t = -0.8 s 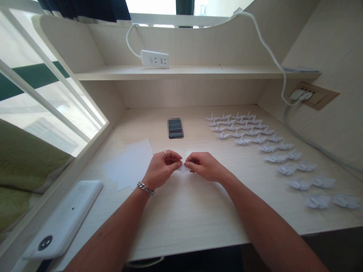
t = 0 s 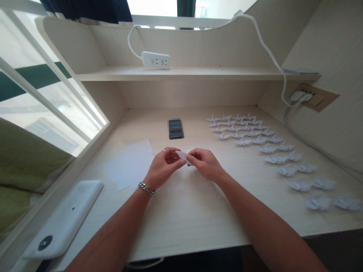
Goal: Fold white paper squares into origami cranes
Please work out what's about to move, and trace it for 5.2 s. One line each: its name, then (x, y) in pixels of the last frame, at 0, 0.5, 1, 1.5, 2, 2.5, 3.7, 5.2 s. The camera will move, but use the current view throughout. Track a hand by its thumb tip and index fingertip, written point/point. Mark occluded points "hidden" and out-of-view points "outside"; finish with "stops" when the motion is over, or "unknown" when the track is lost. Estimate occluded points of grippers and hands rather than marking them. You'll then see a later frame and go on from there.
white folded origami paper: (183, 156) (186, 157) (183, 160) (185, 163) stops

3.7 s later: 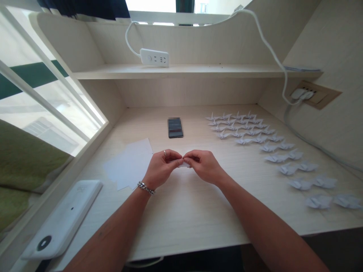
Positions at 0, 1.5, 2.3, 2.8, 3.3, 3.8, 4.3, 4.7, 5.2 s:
white folded origami paper: (184, 163) (184, 163) (180, 155) (181, 156) (180, 156) (182, 158) (183, 160) (182, 162) (185, 167)
left hand: (185, 161)/(182, 159) (185, 160)/(182, 157) (185, 159)/(180, 153) (185, 161)/(179, 151) (184, 161)/(178, 151) (187, 162)/(184, 161) (183, 156)/(181, 158) (184, 162)/(183, 164) (180, 166)/(184, 170)
right hand: (185, 160)/(182, 161) (184, 158)/(185, 165) (185, 155)/(185, 158) (184, 157)/(186, 161) (183, 157)/(185, 159) (186, 158)/(188, 163) (186, 159)/(184, 163) (186, 162)/(185, 164) (191, 165)/(187, 170)

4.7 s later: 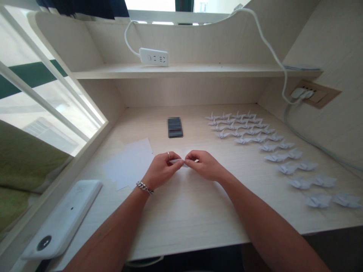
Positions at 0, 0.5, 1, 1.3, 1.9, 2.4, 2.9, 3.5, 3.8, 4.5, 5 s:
white folded origami paper: (182, 162) (185, 167) (185, 164) (183, 167) (181, 152) (181, 152) stops
left hand: (183, 161)/(182, 164) (180, 165)/(183, 169) (180, 162)/(181, 166) (181, 163)/(182, 167) (184, 157)/(183, 159) (183, 158)/(183, 161) (183, 156)/(179, 154) (182, 155)/(179, 152) (181, 154)/(178, 152) (182, 156)/(180, 156) (182, 156)/(183, 155)
right hand: (185, 161)/(185, 164) (191, 165)/(187, 169) (192, 164)/(189, 167) (187, 163)/(186, 166) (186, 153)/(186, 153) (185, 156)/(185, 156) (184, 155)/(184, 155) stops

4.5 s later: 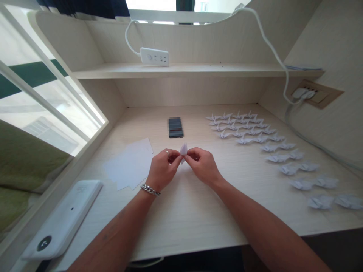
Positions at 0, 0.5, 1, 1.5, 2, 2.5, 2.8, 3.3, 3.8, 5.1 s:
white folded origami paper: (184, 152) (184, 150) (191, 147) (188, 150) (186, 151) (183, 153) (184, 154) (184, 153) (184, 153) (185, 158)
left hand: (183, 156)/(181, 156) (182, 157)/(184, 155) (186, 159)/(191, 154) (185, 156)/(186, 154) (183, 155)/(183, 156) (182, 154)/(181, 157) (184, 155)/(182, 159) (184, 157)/(179, 153) (184, 156)/(180, 153) (184, 161)/(183, 158)
right hand: (185, 156)/(184, 157) (186, 155)/(183, 155) (189, 149)/(189, 150) (185, 153)/(185, 153) (184, 154)/(184, 153) (181, 157)/(181, 156) (182, 157)/(183, 157) (185, 156)/(189, 151) (185, 156)/(188, 152) (185, 161)/(184, 156)

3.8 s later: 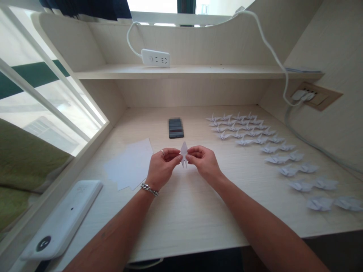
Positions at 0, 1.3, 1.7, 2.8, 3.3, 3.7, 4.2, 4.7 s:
white folded origami paper: (184, 153) (185, 158) (185, 160) (184, 161) (183, 158) (184, 157) stops
left hand: (184, 157)/(180, 153) (184, 161)/(183, 159) (184, 164)/(185, 161) (185, 161)/(182, 159) (184, 160)/(178, 156) (185, 159)/(179, 156) (182, 157)/(174, 153) (183, 157)/(178, 155)
right hand: (185, 156)/(188, 153) (185, 161)/(184, 157) (186, 159)/(185, 158) (183, 160)/(190, 157) (183, 159)/(187, 152) (185, 158)/(189, 152) (188, 154)/(188, 152) (184, 156)/(180, 153)

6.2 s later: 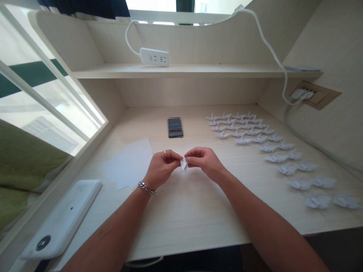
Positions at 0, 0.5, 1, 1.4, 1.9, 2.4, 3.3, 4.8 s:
white folded origami paper: (184, 163) (184, 160) (183, 161) (182, 162) (182, 159) (181, 160) (178, 151) (182, 151)
left hand: (183, 162)/(183, 159) (184, 158)/(183, 157) (183, 158)/(182, 158) (181, 158)/(181, 159) (181, 156)/(181, 156) (179, 157)/(179, 158) (179, 154)/(174, 151) (182, 152)/(180, 152)

